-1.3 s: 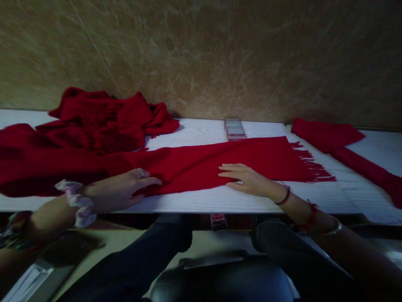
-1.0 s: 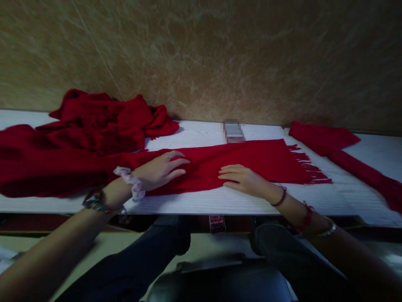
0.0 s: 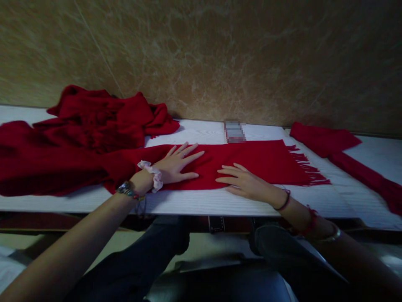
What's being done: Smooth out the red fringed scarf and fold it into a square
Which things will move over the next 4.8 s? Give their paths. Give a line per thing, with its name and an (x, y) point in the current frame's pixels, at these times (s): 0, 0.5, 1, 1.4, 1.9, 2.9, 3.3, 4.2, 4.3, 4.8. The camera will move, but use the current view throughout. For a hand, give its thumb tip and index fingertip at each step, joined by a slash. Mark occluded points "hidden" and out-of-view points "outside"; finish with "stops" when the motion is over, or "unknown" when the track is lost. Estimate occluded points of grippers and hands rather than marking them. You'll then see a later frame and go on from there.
left hand: (199, 177)/(203, 155) (196, 181)/(201, 161) (228, 168)/(229, 152) (220, 170)/(220, 156) unknown
right hand: (226, 189)/(216, 182) (252, 175)/(246, 161) (253, 157)/(252, 145) (268, 153)/(267, 145) (266, 148)/(265, 141) (274, 151)/(272, 141) (270, 160)/(266, 150) (241, 181)/(233, 167) (245, 184)/(233, 172) (248, 176)/(236, 174)

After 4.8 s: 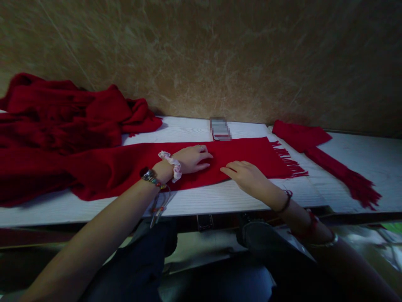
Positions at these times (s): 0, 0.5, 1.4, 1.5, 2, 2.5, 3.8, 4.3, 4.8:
left hand: (209, 165)/(211, 159) (210, 180)/(213, 174) (207, 175)/(211, 168) (205, 173)/(210, 167) (206, 173)/(208, 170) (203, 177)/(205, 176) (199, 177)/(200, 175) (199, 176)/(200, 179) (201, 181)/(202, 181)
right hand: (231, 174)/(221, 172) (234, 168)/(229, 170) (236, 168)/(235, 169) (235, 169)/(234, 168) (222, 172)/(224, 172) (222, 173)/(224, 174) (217, 173)/(218, 176) (211, 177)/(211, 178) (211, 181)/(208, 181)

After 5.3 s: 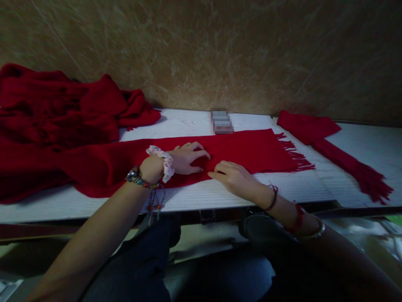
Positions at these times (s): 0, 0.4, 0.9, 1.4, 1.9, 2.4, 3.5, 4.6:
left hand: (202, 170)/(208, 159) (195, 152)/(198, 143) (188, 150)/(193, 141) (204, 160)/(212, 149) (205, 160)/(212, 149) (203, 160)/(211, 149) (204, 162)/(205, 144) unknown
right hand: (214, 178)/(210, 178) (214, 178)/(211, 179) (214, 177)/(209, 178) (213, 178)/(210, 178) (218, 177)/(212, 178) (224, 172)/(214, 162) (228, 150)/(225, 138) (265, 134)/(266, 127)

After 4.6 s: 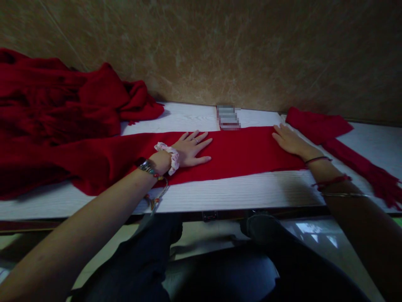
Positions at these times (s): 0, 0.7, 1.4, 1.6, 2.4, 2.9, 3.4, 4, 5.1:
right hand: (273, 132)/(274, 124) (284, 148)/(282, 138) (268, 137)/(268, 129) (252, 140)/(249, 128) (225, 167)/(219, 152) (199, 184)/(189, 174) (204, 172)/(187, 170) (202, 170)/(201, 173) (197, 170)/(197, 172)

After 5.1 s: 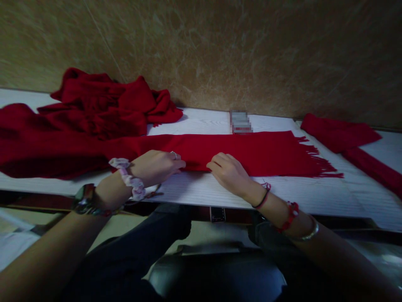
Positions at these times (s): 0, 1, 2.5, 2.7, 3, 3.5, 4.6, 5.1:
left hand: (178, 169)/(180, 169) (177, 167)/(181, 171) (179, 165)/(185, 161) (178, 162)/(180, 158) (186, 159)/(193, 152) (191, 153)/(195, 146) (191, 146)/(192, 136) (179, 161)/(186, 148)
right hand: (210, 169)/(209, 170) (208, 170)/(207, 174) (208, 179)/(199, 177) (208, 179)/(199, 178) (209, 178)/(201, 178) (208, 178)/(200, 178) (203, 161)/(196, 154) (199, 172)/(194, 158)

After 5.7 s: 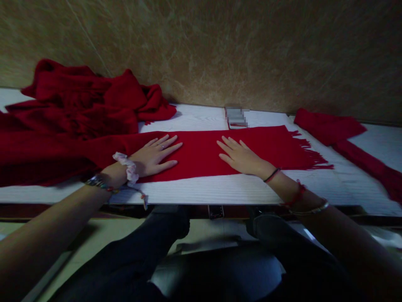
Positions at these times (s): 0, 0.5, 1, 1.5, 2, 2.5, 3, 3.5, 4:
left hand: (176, 161)/(180, 145) (192, 147)/(192, 135) (191, 149)/(193, 137) (198, 141)/(198, 130) (207, 145)/(206, 134) unknown
right hand: (220, 157)/(217, 143) (208, 155)/(207, 141) (248, 147)/(246, 136) (255, 137)/(253, 126) (272, 135)/(271, 128) (259, 153)/(253, 141) (288, 145)/(288, 131) (257, 153)/(252, 144) (258, 151)/(253, 145)

